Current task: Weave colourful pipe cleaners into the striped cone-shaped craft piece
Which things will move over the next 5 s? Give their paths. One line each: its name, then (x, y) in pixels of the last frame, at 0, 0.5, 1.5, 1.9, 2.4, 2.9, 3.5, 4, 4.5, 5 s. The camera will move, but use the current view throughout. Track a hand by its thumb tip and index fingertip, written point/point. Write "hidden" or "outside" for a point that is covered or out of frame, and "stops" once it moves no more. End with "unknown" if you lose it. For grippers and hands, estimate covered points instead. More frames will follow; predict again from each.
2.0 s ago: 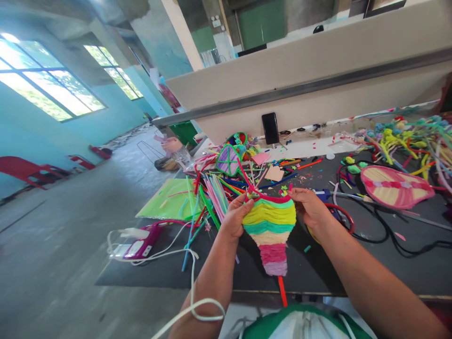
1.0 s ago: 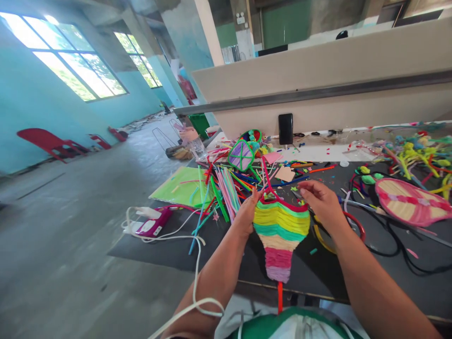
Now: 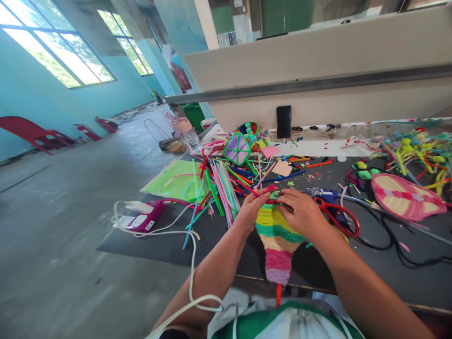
striped cone-shaped pipe cleaner craft piece: (278, 238) (280, 241) (280, 241) (280, 241) (281, 241) (287, 239) (288, 241) (286, 241) (283, 242) (282, 243)
left hand: (271, 194)/(274, 188) (265, 195)/(268, 187) (269, 196)/(269, 198) (273, 201)/(270, 198) (273, 205)/(266, 194) (283, 205)/(274, 191) (281, 205)/(273, 188) (278, 207)/(276, 193) (272, 208)/(272, 192) (274, 207)/(269, 191)
right hand: (279, 206)/(273, 203) (276, 209)/(271, 204) (276, 210)/(272, 204) (276, 209)/(272, 206) (299, 189)/(291, 185) (291, 202)/(287, 203) (292, 205)/(288, 206) (292, 207)/(287, 206) (286, 200)/(282, 202) (276, 204)/(280, 206)

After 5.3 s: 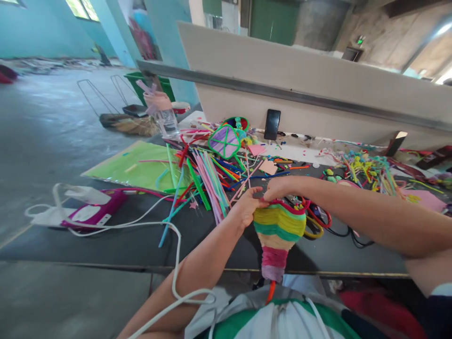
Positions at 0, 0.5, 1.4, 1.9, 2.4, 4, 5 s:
striped cone-shaped pipe cleaner craft piece: (278, 235) (276, 234) (283, 233) (280, 233) (279, 228) (279, 230) (275, 202)
left hand: (273, 203)/(264, 189) (270, 203)/(263, 189) (274, 198)/(272, 193) (275, 199)/(273, 197) (274, 194)/(271, 197) (271, 195)/(266, 199) (296, 221)/(282, 192)
right hand: (268, 202)/(273, 201) (267, 173)/(265, 174) (278, 200)/(275, 187) (282, 199)/(282, 202) (281, 199)/(277, 201) (305, 183)/(305, 176) (287, 191)/(281, 184)

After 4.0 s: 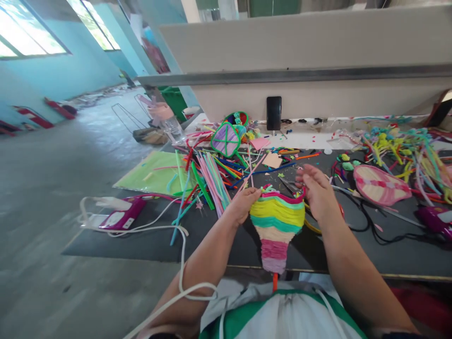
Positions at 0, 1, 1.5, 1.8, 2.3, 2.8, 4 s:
striped cone-shaped pipe cleaner craft piece: (277, 227) (273, 198) (266, 199) (267, 199) (272, 199) (268, 198) (268, 198)
left hand: (266, 191)/(264, 196) (241, 235)/(207, 205) unknown
right hand: (303, 175)/(305, 166) (285, 185)/(280, 178) (278, 187)/(275, 179) (275, 191)/(274, 182) (284, 184)/(283, 177) (280, 184)/(279, 173) (283, 184)/(281, 176)

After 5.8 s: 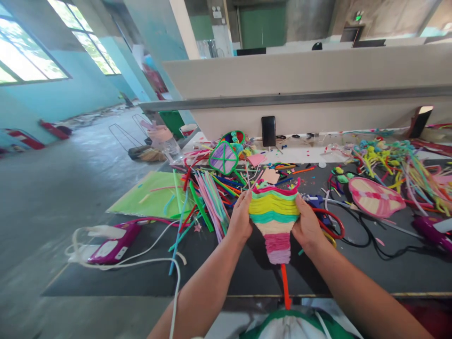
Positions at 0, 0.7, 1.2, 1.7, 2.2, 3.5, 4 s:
striped cone-shaped pipe cleaner craft piece: (275, 219) (280, 230) (263, 255) (265, 270) (271, 239) (268, 252) (266, 255)
right hand: (296, 195)/(286, 189) (296, 198)/(287, 194) (280, 223)/(278, 224) (286, 245)/(284, 253) (296, 227)/(294, 230) (267, 270)/(259, 263) (278, 254)/(269, 241)

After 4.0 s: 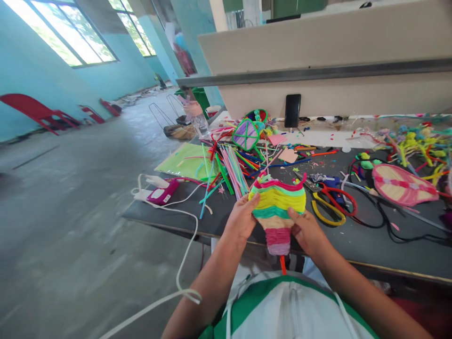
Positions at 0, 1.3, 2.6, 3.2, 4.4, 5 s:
striped cone-shaped pipe cleaner craft piece: (278, 211) (270, 190) (270, 192) (270, 191) (272, 203) (274, 209)
left hand: (263, 193)/(267, 191) (249, 153)/(258, 157) (254, 161)/(255, 160) (255, 156)/(257, 155) (275, 176)/(273, 177) (276, 182)/(276, 185)
right hand: (288, 211)/(281, 202) (284, 171)/(282, 164) (285, 173)/(283, 165) (284, 175)/(284, 167) (284, 183)/(282, 183) (289, 185)/(286, 192)

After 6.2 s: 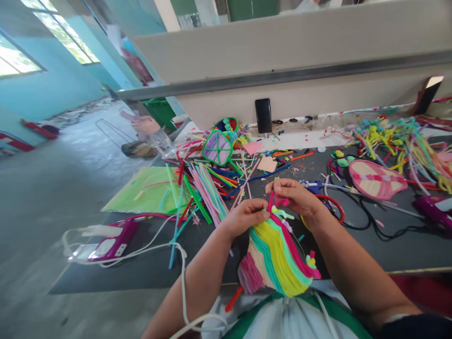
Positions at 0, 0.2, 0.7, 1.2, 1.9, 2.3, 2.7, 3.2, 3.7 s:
striped cone-shaped pipe cleaner craft piece: (272, 258) (272, 260) (271, 259) (255, 214) (248, 220) stops
left hand: (271, 215)/(268, 218) (271, 215)/(272, 216) (271, 213)/(272, 211) (243, 185)/(242, 186) (239, 183)/(240, 185) (236, 191)/(234, 192) (241, 186)/(241, 188) (241, 189)/(237, 188) (232, 180)/(238, 184)
right hand: (275, 189)/(278, 194) (275, 188)/(277, 194) (268, 189)/(275, 194) (282, 174)/(266, 178) (261, 192)/(257, 187) (261, 198)/(257, 190) (261, 194)/(258, 188) (264, 192)/(266, 191) (265, 195)/(264, 191)

